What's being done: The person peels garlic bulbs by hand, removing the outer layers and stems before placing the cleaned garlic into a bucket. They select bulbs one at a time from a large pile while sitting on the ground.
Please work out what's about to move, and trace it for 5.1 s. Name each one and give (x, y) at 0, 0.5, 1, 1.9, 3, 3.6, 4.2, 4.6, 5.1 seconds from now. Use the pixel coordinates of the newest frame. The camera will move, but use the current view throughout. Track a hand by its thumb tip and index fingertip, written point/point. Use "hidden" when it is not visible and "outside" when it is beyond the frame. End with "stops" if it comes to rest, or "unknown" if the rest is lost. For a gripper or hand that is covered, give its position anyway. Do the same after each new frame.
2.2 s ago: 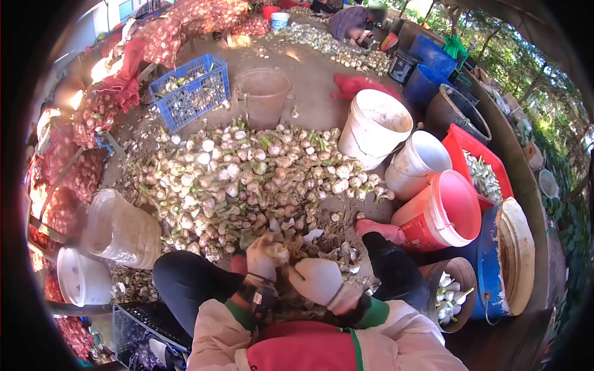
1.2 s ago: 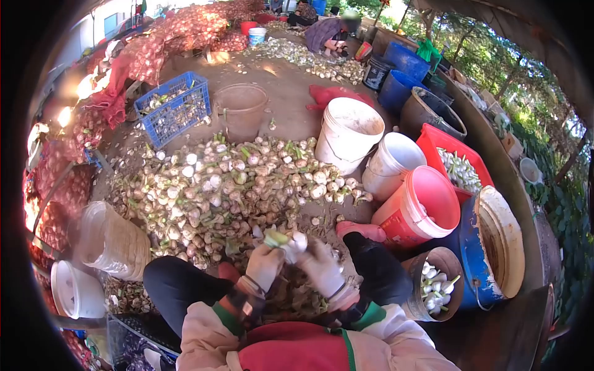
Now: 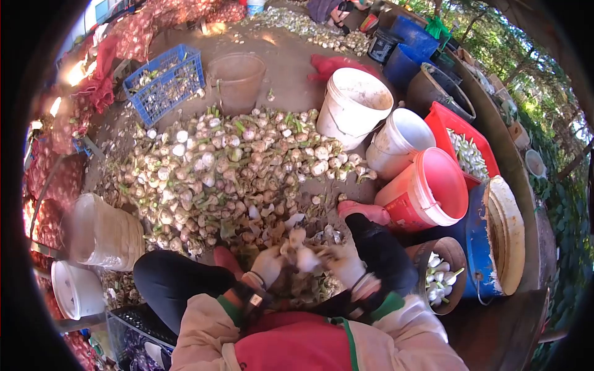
small garlic bulb: hidden hidden (273, 250) (283, 258) (263, 247) (275, 254) (273, 270) (258, 259) (128, 208)
left hand: (291, 259)/(294, 256) (287, 273)/(289, 269) (268, 242)/(274, 245) (275, 257)/(281, 268) (251, 259)/(252, 257) (271, 257)/(272, 248) (252, 260)/(253, 252) (252, 263)/(247, 262) (235, 259)/(237, 257)
right hand: (331, 250)/(328, 247) (320, 206)/(320, 204) (278, 245)/(277, 239) (288, 273)/(290, 251) (266, 254)/(269, 237) (280, 262)/(279, 247) (273, 279)/(278, 235) (262, 266)/(257, 253) (166, 224)/(165, 210)

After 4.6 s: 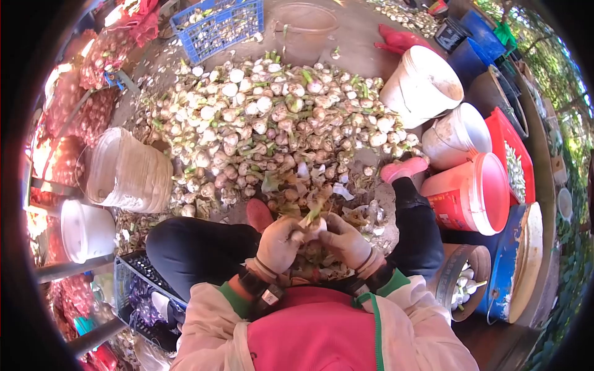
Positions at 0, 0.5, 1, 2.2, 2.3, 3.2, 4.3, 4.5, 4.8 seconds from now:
small garlic bulb: (314, 227) (165, 146) hidden hidden hidden hidden hidden hidden hidden
garlic bulb with thin stem: hidden hidden (282, 122) (329, 224) (333, 234) (348, 214) (319, 208) (332, 219) (336, 228)
left hand: (307, 232)/(301, 228) (277, 219)/(278, 216) (290, 204)/(290, 207) (321, 199)/(331, 204) (322, 204)/(338, 204) (334, 231)/(339, 231) (312, 233)/(309, 225) (305, 227)/(306, 222) (328, 226)/(327, 216)
right hand: (318, 237)/(312, 220) (212, 171)/(212, 154) (279, 129)/(287, 114) (354, 249)/(364, 238) (336, 246)/(348, 222) (349, 211)/(348, 202) (337, 221)/(336, 207) (350, 229)/(349, 220) (353, 237)/(354, 232)

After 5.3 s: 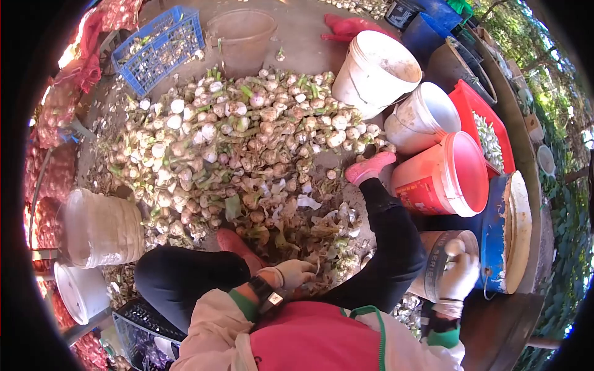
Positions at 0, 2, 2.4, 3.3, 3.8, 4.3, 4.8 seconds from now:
garlic bulb with pale stem: hidden hidden hidden (297, 247) (273, 255) (315, 271) (303, 263)
left hand: (314, 279)/(312, 273) (273, 251)/(269, 239) (313, 278)/(316, 270) (298, 249)/(299, 235) (269, 256)/(264, 242) (308, 262)/(309, 261) (287, 264)/(295, 277)
right hand: (452, 257)/(454, 255) (291, 197)/(293, 183) (328, 258)/(328, 248) (305, 256)/(307, 238) (297, 283)/(312, 288) (315, 282)/(324, 259) (312, 268)/(300, 250)

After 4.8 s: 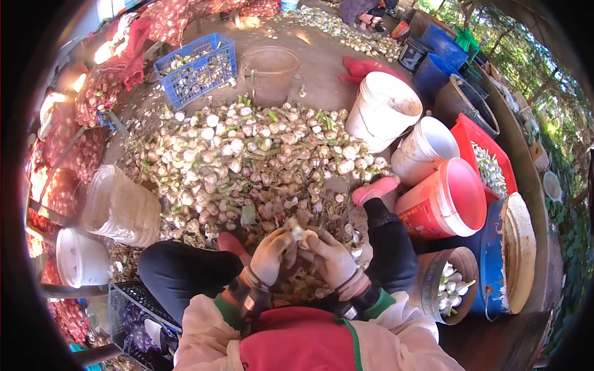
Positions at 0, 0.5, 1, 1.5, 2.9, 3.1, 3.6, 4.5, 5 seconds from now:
garlic bulb with pale stem: (303, 237) (312, 233) (317, 226) (280, 237) (165, 173) hidden hidden hidden hidden
garlic bulb with long green stem: hidden hidden hidden hidden hidden hidden hidden (238, 159) (252, 223)
left hand: (289, 235)/(294, 250) (308, 245)/(304, 245) (253, 214)/(256, 209) (278, 254)/(282, 252) (265, 236)/(264, 231) (267, 227)/(268, 237) (273, 225)/(276, 232) (245, 212)/(256, 209) (244, 206)/(257, 214)
right hand: (309, 241)/(301, 230) (320, 220)/(312, 215) (314, 237)/(308, 220) (289, 228)/(278, 231) (207, 170)/(202, 167) (265, 148)/(275, 139) (295, 166)/(295, 165) (237, 168)/(240, 158) (256, 223)/(268, 230)

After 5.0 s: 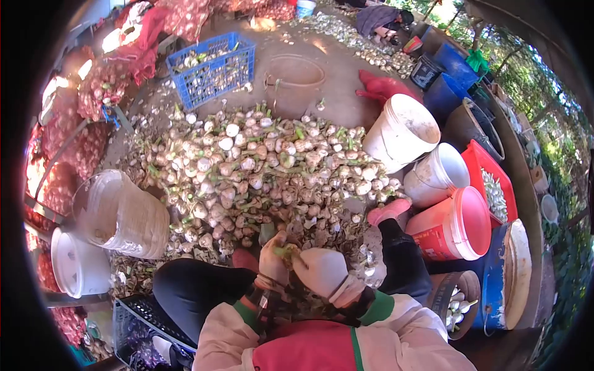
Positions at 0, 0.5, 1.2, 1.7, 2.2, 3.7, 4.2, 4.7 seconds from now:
garlic bulb with long green stem: (291, 254) (352, 262) (283, 252) (317, 260) (340, 252) (344, 272) (346, 263) (418, 232)
left hand: (280, 235)/(293, 243) (336, 257)/(345, 261) (272, 258)/(284, 258) (306, 256)/(313, 254) (341, 260)/(339, 248) (348, 300)/(351, 291) (340, 275)/(338, 268) (332, 290)/(335, 280)
right hand: (299, 257)/(310, 263) (352, 283)/(369, 256) (291, 274)/(278, 258) (322, 277)/(322, 252) (342, 269)/(360, 243) (353, 275)/(351, 264) (368, 266)/(350, 266) (428, 235)/(425, 232)

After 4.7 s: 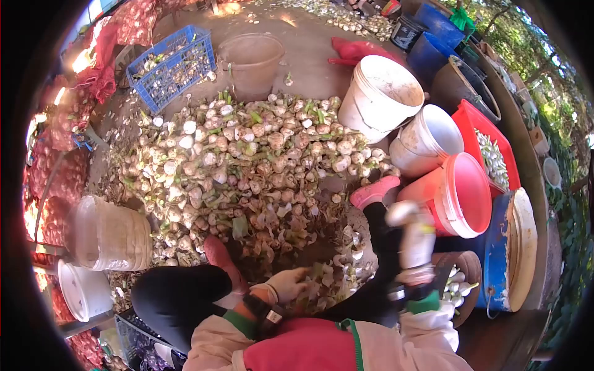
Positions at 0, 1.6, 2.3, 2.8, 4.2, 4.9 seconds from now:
garlic bulb with long green stem: (402, 213) (465, 211) (465, 211) (465, 211) hidden hidden
round garlic bulb with green stem: hidden (313, 256) (312, 253) (303, 286) hidden hidden
plump tan garlic bulb: hidden hidden hidden hidden (303, 204) (275, 256)
left hand: (306, 287)/(309, 275) (279, 252)/(289, 249) (308, 277)/(315, 274) (283, 277)/(293, 266) (293, 257)/(296, 266) (264, 241)/(279, 248)
right hand: (409, 220)/(407, 217) (307, 280)/(316, 255) (315, 277)/(318, 250) (304, 266)/(302, 259) (306, 210)/(308, 195) (290, 240)/(295, 240)

